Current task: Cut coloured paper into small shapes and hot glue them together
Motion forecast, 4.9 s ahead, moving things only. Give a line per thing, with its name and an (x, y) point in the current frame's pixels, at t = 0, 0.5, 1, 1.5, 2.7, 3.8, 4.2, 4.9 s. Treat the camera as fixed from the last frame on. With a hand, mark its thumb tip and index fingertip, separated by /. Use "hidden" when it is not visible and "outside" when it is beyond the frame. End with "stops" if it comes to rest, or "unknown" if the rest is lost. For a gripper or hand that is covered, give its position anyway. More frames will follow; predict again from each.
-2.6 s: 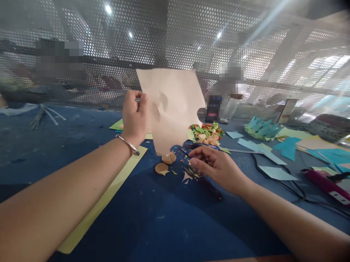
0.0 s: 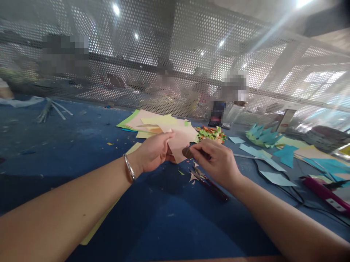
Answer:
peach paper sheet: (178, 138) (183, 141) (183, 138) (184, 136) (182, 140) (182, 139) (182, 136) (181, 130)
brown cardboard disc: (187, 152) (188, 161) (186, 157) (187, 155) (185, 161) (186, 161) (185, 155) (190, 152)
left hand: (178, 134)/(188, 138) (194, 158)/(199, 149) (192, 160)/(200, 150) (194, 156)/(198, 151) (195, 164)/(200, 154) (195, 164)/(200, 156) (196, 156)/(201, 146) (201, 153)/(195, 135)
right hand: (192, 150)/(191, 155) (190, 154)/(191, 158) (197, 149)/(199, 154) (190, 162)/(185, 149) (194, 167)/(181, 158) (195, 168)/(181, 157) (194, 162)/(188, 150) (194, 149)/(199, 154)

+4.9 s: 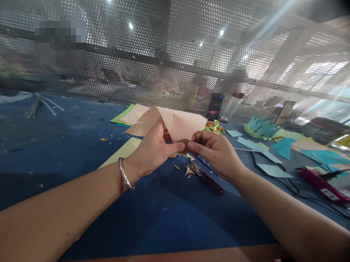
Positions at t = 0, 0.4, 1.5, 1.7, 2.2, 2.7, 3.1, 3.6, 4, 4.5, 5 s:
peach paper sheet: (172, 122) (164, 119) (161, 115) (161, 115) (161, 115) (160, 115) (160, 117) (159, 123) (157, 122) (160, 124) (161, 124)
brown cardboard disc: (184, 146) (177, 137) (172, 134) (172, 134) (173, 134) (173, 134) (173, 135) (175, 137) (176, 137) (180, 140) (180, 143)
dark red-handled snips: (208, 180) (208, 180) (201, 174) (200, 173) (198, 170) (194, 157) (192, 155) (189, 152) (194, 151) (199, 145) (198, 146)
left hand: (193, 147)/(188, 128) (183, 135)/(181, 134) (174, 132)/(178, 131) (175, 132)/(178, 132) (177, 132)/(179, 131) (175, 132)/(178, 130) (176, 135)/(178, 133) (177, 135)/(179, 133) (179, 135)/(182, 133) (182, 139)/(188, 137) (184, 141)/(188, 140)
right hand: (187, 143)/(192, 148) (188, 148)/(192, 152) (199, 166)/(199, 165) (198, 165)/(194, 161) (195, 167)/(188, 162) (194, 151)/(197, 155) (192, 149)/(200, 152) (185, 156)/(187, 150) (193, 150)/(194, 147) (187, 152)/(189, 136) (186, 153)/(186, 138)

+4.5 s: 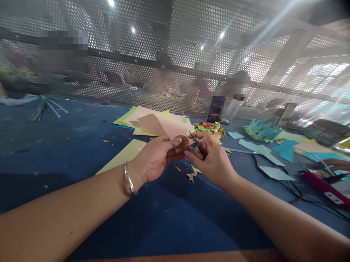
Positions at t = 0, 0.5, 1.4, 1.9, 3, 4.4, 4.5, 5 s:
left hand: (183, 141)/(190, 139) (186, 143)/(190, 142) (186, 144)/(191, 145) (187, 140)/(189, 140) (189, 138)/(190, 137) stops
right hand: (188, 153)/(190, 138) (188, 154)/(187, 140) (189, 156)/(187, 143) (191, 144)/(193, 142) (193, 140)/(196, 154) (195, 142)/(201, 156) stops

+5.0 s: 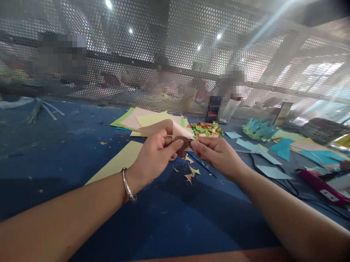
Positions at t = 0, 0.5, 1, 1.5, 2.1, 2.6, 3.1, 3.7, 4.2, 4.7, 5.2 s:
peach paper sheet: (164, 128) (165, 129) (167, 130) (167, 129) (166, 131) (166, 132) (166, 132) (166, 133) (163, 133) (162, 134) (149, 139)
left hand: (187, 140)/(185, 136) (188, 141)/(186, 145) (188, 141)/(185, 145) (189, 141)/(185, 146) (190, 143)/(187, 146) (190, 144)/(187, 147) (191, 144)/(188, 146) (191, 145)/(188, 148) (193, 145)/(186, 152) (193, 145)/(185, 155) (195, 146)/(187, 156)

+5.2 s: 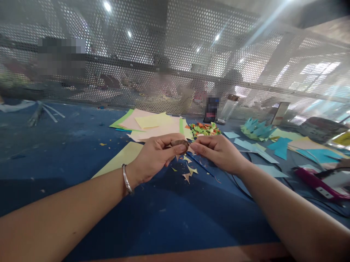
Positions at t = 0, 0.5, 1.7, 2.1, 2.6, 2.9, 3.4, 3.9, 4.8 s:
dark red-handled snips: (195, 146) (195, 146) (201, 140) (204, 139) (198, 140) (197, 145) stops
left hand: (190, 145)/(183, 156) (190, 148)/(183, 156) (191, 147)/(182, 150) (195, 153)/(187, 153) (188, 144)/(185, 146) (190, 147)/(188, 149) (191, 150)/(188, 152) stops
right hand: (189, 145)/(200, 157) (189, 145)/(199, 157) (191, 148)/(202, 153) (191, 147)/(197, 153) (198, 138)/(193, 152) (191, 143)/(198, 157) (193, 145)/(200, 160) stops

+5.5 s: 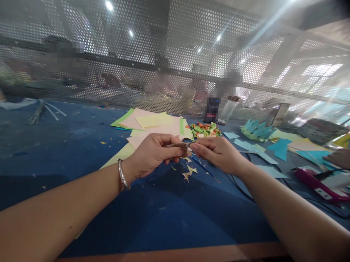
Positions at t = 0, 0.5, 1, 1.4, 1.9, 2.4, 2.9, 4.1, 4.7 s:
dark red-handled snips: (195, 146) (194, 147) (193, 147) (198, 149) (202, 139) (195, 141) stops
left hand: (188, 151)/(186, 153) (186, 155)/(186, 156) (186, 158)/(185, 159) (187, 162)/(188, 156) (189, 143)/(182, 148) (189, 144)/(188, 148) (190, 147)/(189, 149) (190, 147)/(187, 154) (188, 149)/(186, 155)
right hand: (190, 145)/(203, 158) (189, 148)/(204, 158) (188, 148)/(202, 159) (183, 156)/(188, 157) (189, 145)/(193, 148) (191, 140)/(195, 155) (191, 142)/(197, 156) (192, 142)/(201, 157) (190, 142)/(201, 157)

